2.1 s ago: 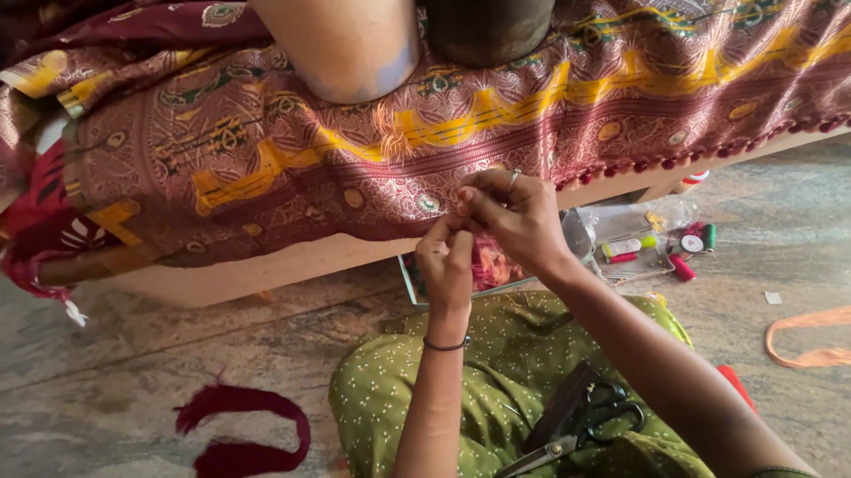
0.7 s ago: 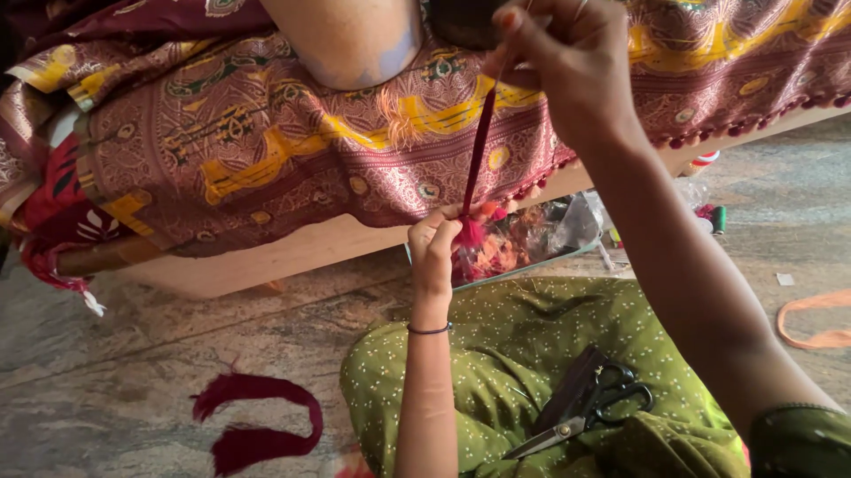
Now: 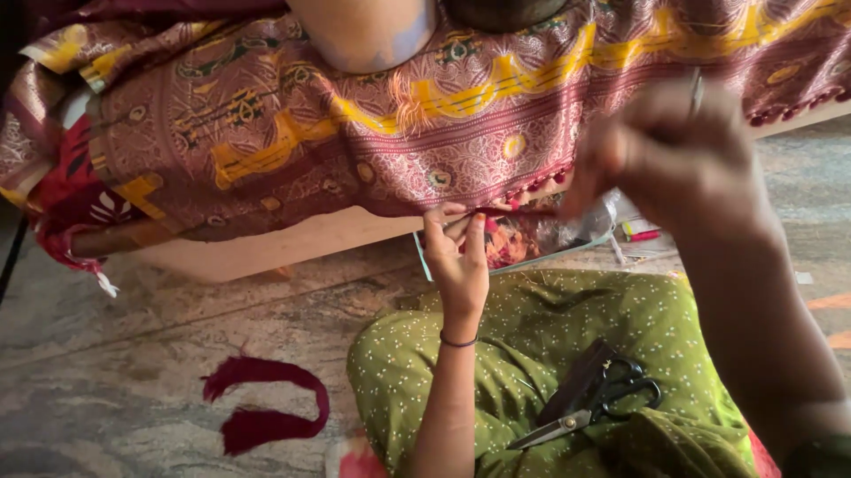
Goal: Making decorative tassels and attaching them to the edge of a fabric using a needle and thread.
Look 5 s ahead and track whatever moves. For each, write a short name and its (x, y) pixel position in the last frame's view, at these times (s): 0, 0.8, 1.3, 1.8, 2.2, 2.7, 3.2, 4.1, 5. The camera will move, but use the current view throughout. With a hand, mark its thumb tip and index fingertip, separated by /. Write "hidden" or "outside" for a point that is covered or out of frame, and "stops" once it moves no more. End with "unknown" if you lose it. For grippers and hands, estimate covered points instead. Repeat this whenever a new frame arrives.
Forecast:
black-handled scissors: (588, 416) (588, 416) (588, 416) (588, 416) (588, 416) (626, 396) (711, 374) (629, 299) (659, 364)
dark brown comb: (574, 382) (574, 382) (574, 382) (574, 382) (574, 382) (574, 382) (574, 382) (574, 382) (549, 198)
maroon tassel thread bundle: (512, 212) (489, 240) (484, 232) (476, 256) (492, 236) (504, 226) (495, 230) (481, 232) (473, 221)
left hand: (478, 217)/(465, 207) (477, 227)/(466, 236) (478, 212)/(486, 217) (468, 222)/(477, 222) (484, 200)/(493, 204) (485, 195)/(496, 199) (481, 193)/(496, 191) (468, 198)/(473, 212) (462, 197)/(474, 195)
right hand: (607, 153)/(601, 169) (481, 208)/(476, 207) (488, 227)/(476, 229) (488, 232)/(484, 229) (562, 329)/(554, 309) (627, 411)/(629, 406) (699, 380)/(679, 357) (603, 338)/(608, 306) (581, 214)/(570, 201)

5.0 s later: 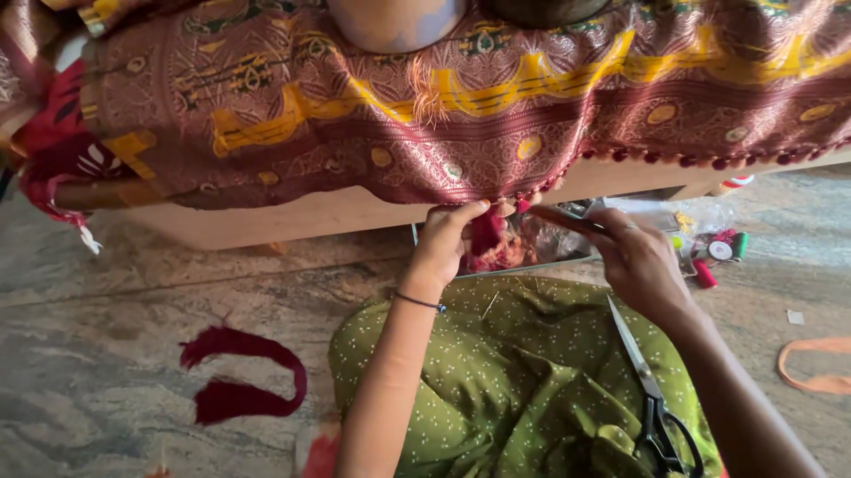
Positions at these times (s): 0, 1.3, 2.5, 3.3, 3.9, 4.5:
dark brown comb: (569, 220) (576, 240) hidden hidden hidden hidden
maroon tassel thread bundle: (485, 231) (483, 236) (490, 265) (487, 255) (485, 215) (482, 219)
left hand: (478, 206)/(489, 205) (489, 210)/(497, 209) (490, 225)/(501, 231) (493, 213)/(509, 217) (487, 214)/(489, 218) (482, 217)/(487, 220)
right hand: (595, 238)/(585, 224) (553, 224)/(534, 222) (508, 244)/(497, 235) (493, 234)/(478, 247) (459, 92)/(460, 79) (435, 84)/(445, 78)

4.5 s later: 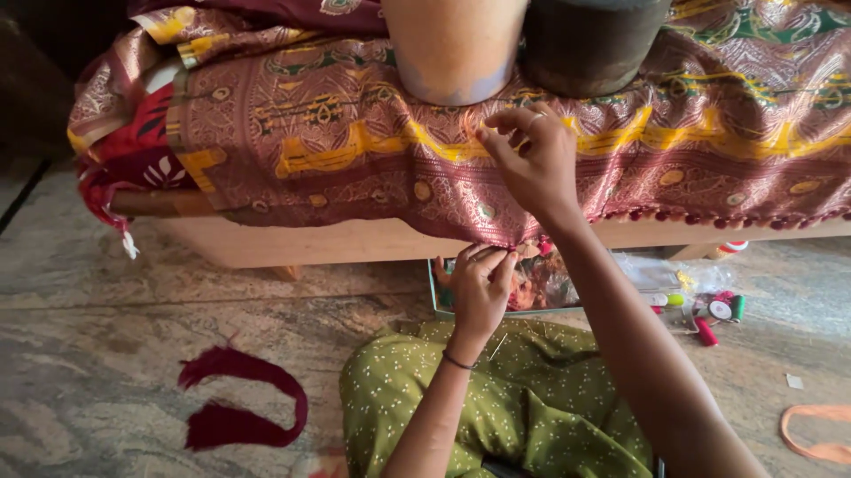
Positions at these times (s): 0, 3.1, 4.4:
maroon tassel thread bundle: (511, 259) (513, 281) (511, 286)

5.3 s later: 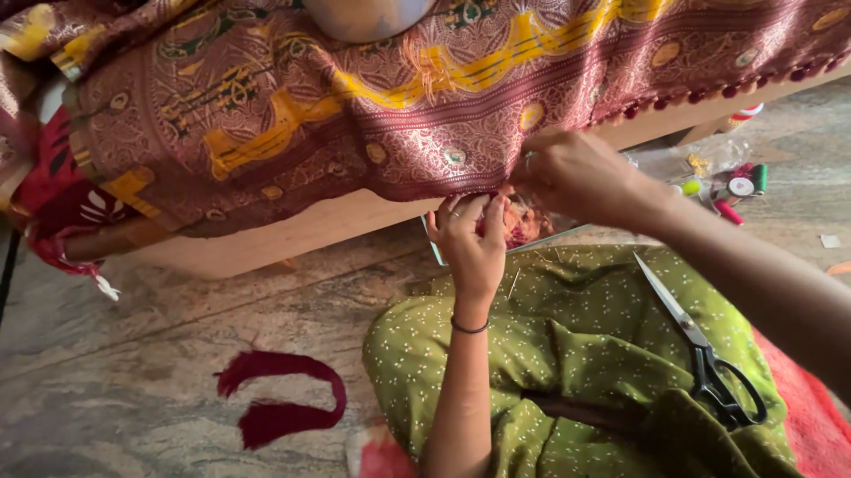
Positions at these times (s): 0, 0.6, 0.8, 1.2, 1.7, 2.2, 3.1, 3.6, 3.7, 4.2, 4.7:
maroon tassel thread bundle: (489, 212) (474, 219) (473, 220) (477, 217) (472, 212) (471, 219) (470, 207) (472, 210) (472, 209) (470, 214) (496, 223)
thin copper-coloured thread strand: (508, 187) (450, 192) (447, 194) (478, 193) (492, 192) (458, 183) (460, 185) (484, 193) (482, 193) (474, 185) (497, 182)
left hand: (500, 199)/(497, 199) (486, 201)/(483, 195) (489, 202)/(488, 197) (480, 204)/(485, 206) (479, 195)/(485, 195) (477, 198)/(476, 193) (477, 197)/(478, 197) (477, 198)/(483, 196) (478, 195)/(489, 200) (496, 193)/(479, 188) (493, 193)/(487, 203)
right hand: (520, 180)/(514, 183) (429, 182)/(435, 177) (432, 186)/(437, 180) (485, 186)/(477, 182) (535, 193)/(509, 197) (455, 174)/(462, 180) (445, 172)/(441, 171) (492, 198)/(486, 187) (486, 200)/(482, 191) (503, 208)/(483, 186) (507, 172)/(508, 172)

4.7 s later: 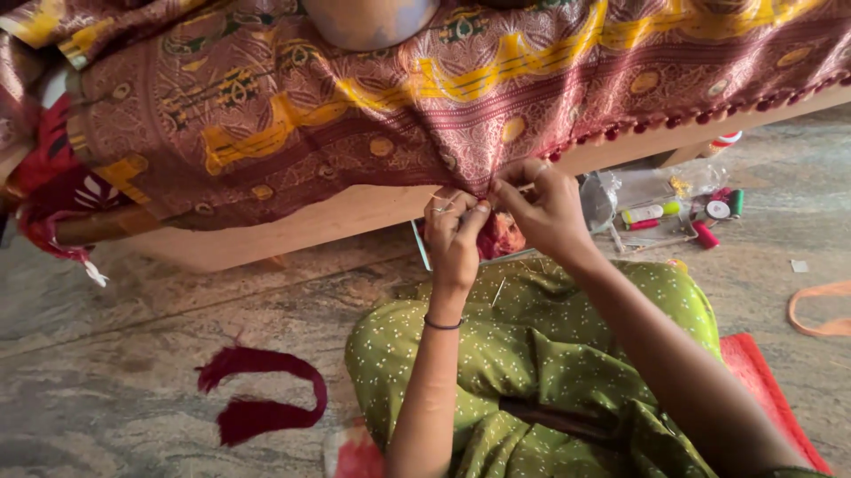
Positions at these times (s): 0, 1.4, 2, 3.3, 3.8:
maroon tassel thread bundle: (485, 236) (505, 231) (495, 237) (494, 216) (491, 226)
thin copper-coloured thread strand: (488, 197) (507, 197) (499, 201) (481, 186) (493, 196)
left hand: (483, 207)/(478, 217) (502, 201)/(496, 194) (489, 201)/(487, 201) (483, 195)/(475, 190) (479, 196)/(477, 196)
right hand: (497, 187)/(499, 187) (517, 197)/(518, 191) (509, 203)/(510, 201) (500, 193)/(490, 179) (511, 196)/(505, 193)

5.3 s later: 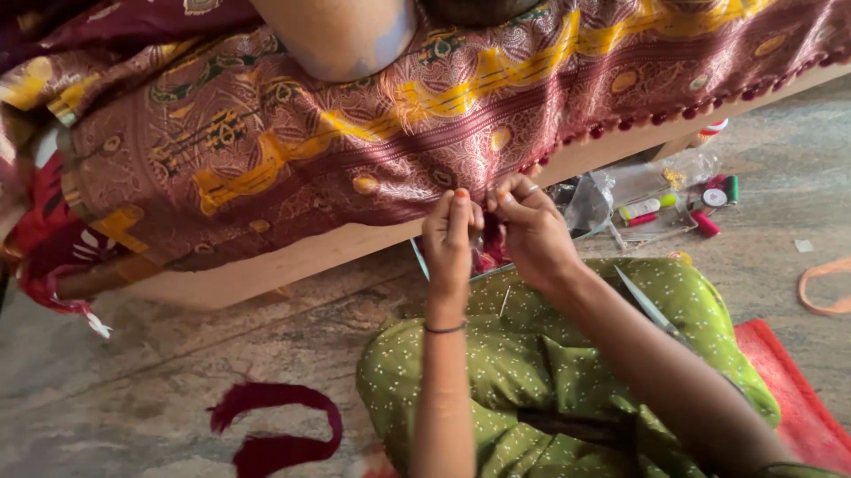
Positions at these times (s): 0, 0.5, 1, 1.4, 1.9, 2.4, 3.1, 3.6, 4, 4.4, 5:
black-handled scissors: (662, 323) (697, 338) (704, 344) (615, 286) (600, 274) (601, 268) (626, 222) (622, 207) (602, 202) (600, 204) (602, 211)
maroon tassel thread bundle: (489, 232) (476, 209) (487, 226) (481, 225) (486, 237) (488, 231) (482, 239) (479, 243) (478, 242) (479, 247) (482, 252)
left hand: (474, 197)/(482, 220) (492, 200)/(463, 186) (468, 202)/(460, 205) (453, 206)/(453, 208) (458, 205)/(457, 209) (455, 206)/(454, 209) (467, 201)/(478, 197) (468, 219)/(478, 212) (470, 220)/(482, 218) stops
right hand: (504, 191)/(501, 192) (704, 376)/(714, 369) (688, 376)/(711, 368) (624, 319)/(640, 330) (605, 298)/(620, 311) (609, 301)/(623, 309) (640, 264)/(641, 251) (643, 256)/(657, 219) (619, 244)/(625, 211) (620, 248)/(632, 212) (628, 257)/(629, 222)

